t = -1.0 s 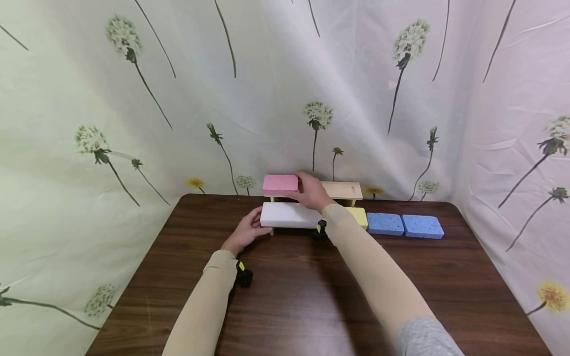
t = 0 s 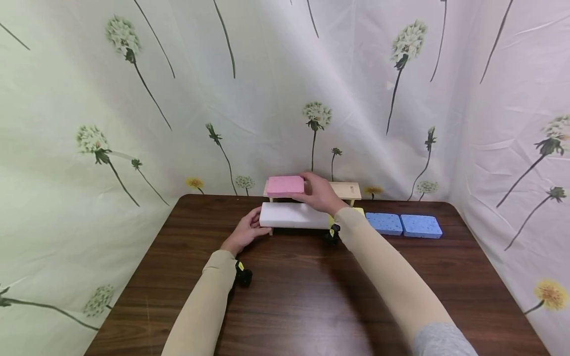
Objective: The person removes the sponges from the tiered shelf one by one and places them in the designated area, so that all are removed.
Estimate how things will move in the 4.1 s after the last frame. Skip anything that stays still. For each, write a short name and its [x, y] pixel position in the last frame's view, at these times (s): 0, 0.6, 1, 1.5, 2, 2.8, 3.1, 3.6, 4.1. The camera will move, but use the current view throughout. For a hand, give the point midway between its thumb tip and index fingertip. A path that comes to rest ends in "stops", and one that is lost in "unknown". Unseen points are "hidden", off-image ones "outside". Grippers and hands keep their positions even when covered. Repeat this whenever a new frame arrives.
pink sponge: [286, 186] [296, 188] [303, 190] [312, 191] [318, 192] [333, 195] [340, 198] [349, 203] [359, 209]
right hand: [283, 185] [295, 187] [302, 189] [310, 192] [317, 194] [331, 197] [339, 199] [348, 204] [357, 210]

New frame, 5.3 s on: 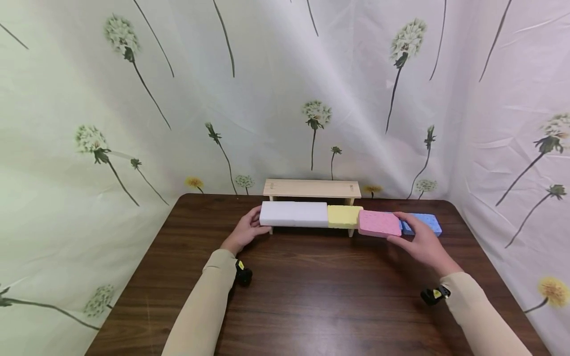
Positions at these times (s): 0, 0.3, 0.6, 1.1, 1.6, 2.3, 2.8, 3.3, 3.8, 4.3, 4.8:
pink sponge: [379, 223] [384, 231] [386, 234] [388, 241] [386, 245] [386, 245] [388, 245] [385, 245] stops
right hand: [378, 225] [384, 232] [386, 235] [387, 241] stops

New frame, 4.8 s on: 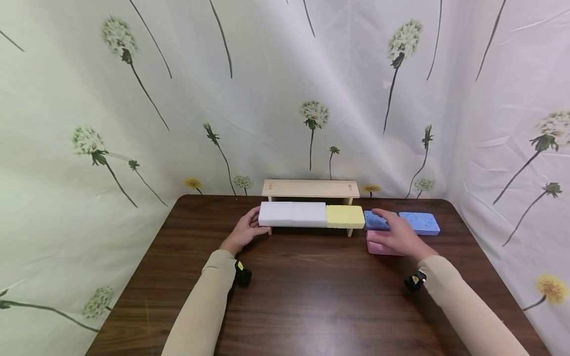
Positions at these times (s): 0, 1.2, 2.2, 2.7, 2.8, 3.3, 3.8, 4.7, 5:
yellow sponge: [345, 217] [345, 216] [346, 217] [350, 219] [351, 219] [355, 222] [364, 224] [380, 231] [386, 232]
right hand: [359, 222] [345, 216] [345, 216] [348, 218] [349, 218] [353, 221] [363, 223] [379, 230] [385, 231]

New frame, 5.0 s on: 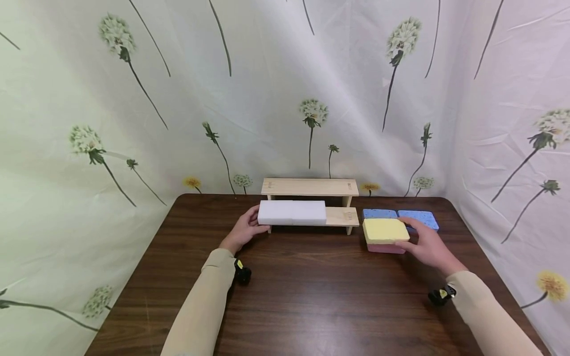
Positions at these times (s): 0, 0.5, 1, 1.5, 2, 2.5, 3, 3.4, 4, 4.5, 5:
yellow sponge: [386, 230] [396, 234] [408, 236] [421, 237] [430, 239] [431, 243] stops
right hand: [384, 230] [395, 234] [406, 237] [419, 238] [428, 241] [429, 244] [428, 245] [427, 245] [426, 245] [426, 241] [404, 225]

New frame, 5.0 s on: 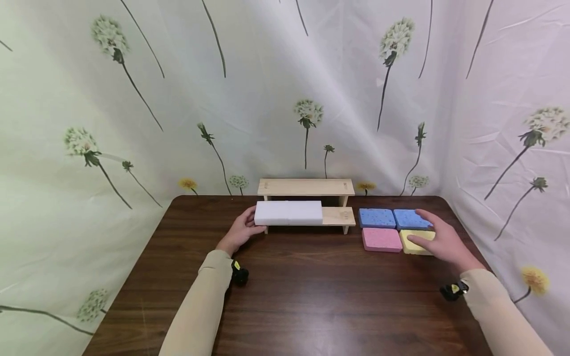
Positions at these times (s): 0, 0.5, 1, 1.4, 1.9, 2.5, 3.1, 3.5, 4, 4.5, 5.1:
white sponge: [305, 213] [305, 213] [305, 213] [305, 213] [305, 213] [305, 213] [306, 214] [307, 214] [310, 214] [317, 216] [326, 219]
right hand: [400, 223] [368, 217] [341, 215] [326, 215] [316, 214] [309, 212] [304, 211] [305, 211] [309, 212] [316, 215] [324, 218]

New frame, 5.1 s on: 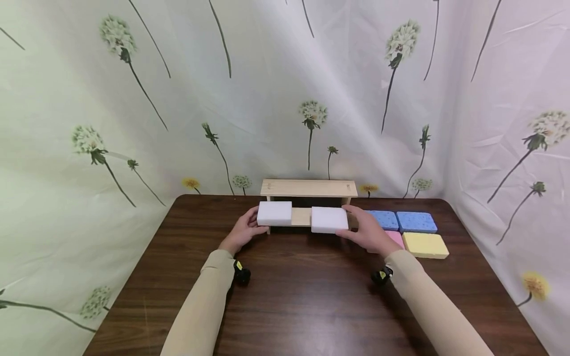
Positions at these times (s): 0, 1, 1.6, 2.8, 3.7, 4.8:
white sponge: [329, 220] [346, 227] [354, 231] [370, 243] [381, 252] [390, 265]
right hand: [327, 219] [343, 225] [353, 231] [368, 244] [379, 252] [389, 264]

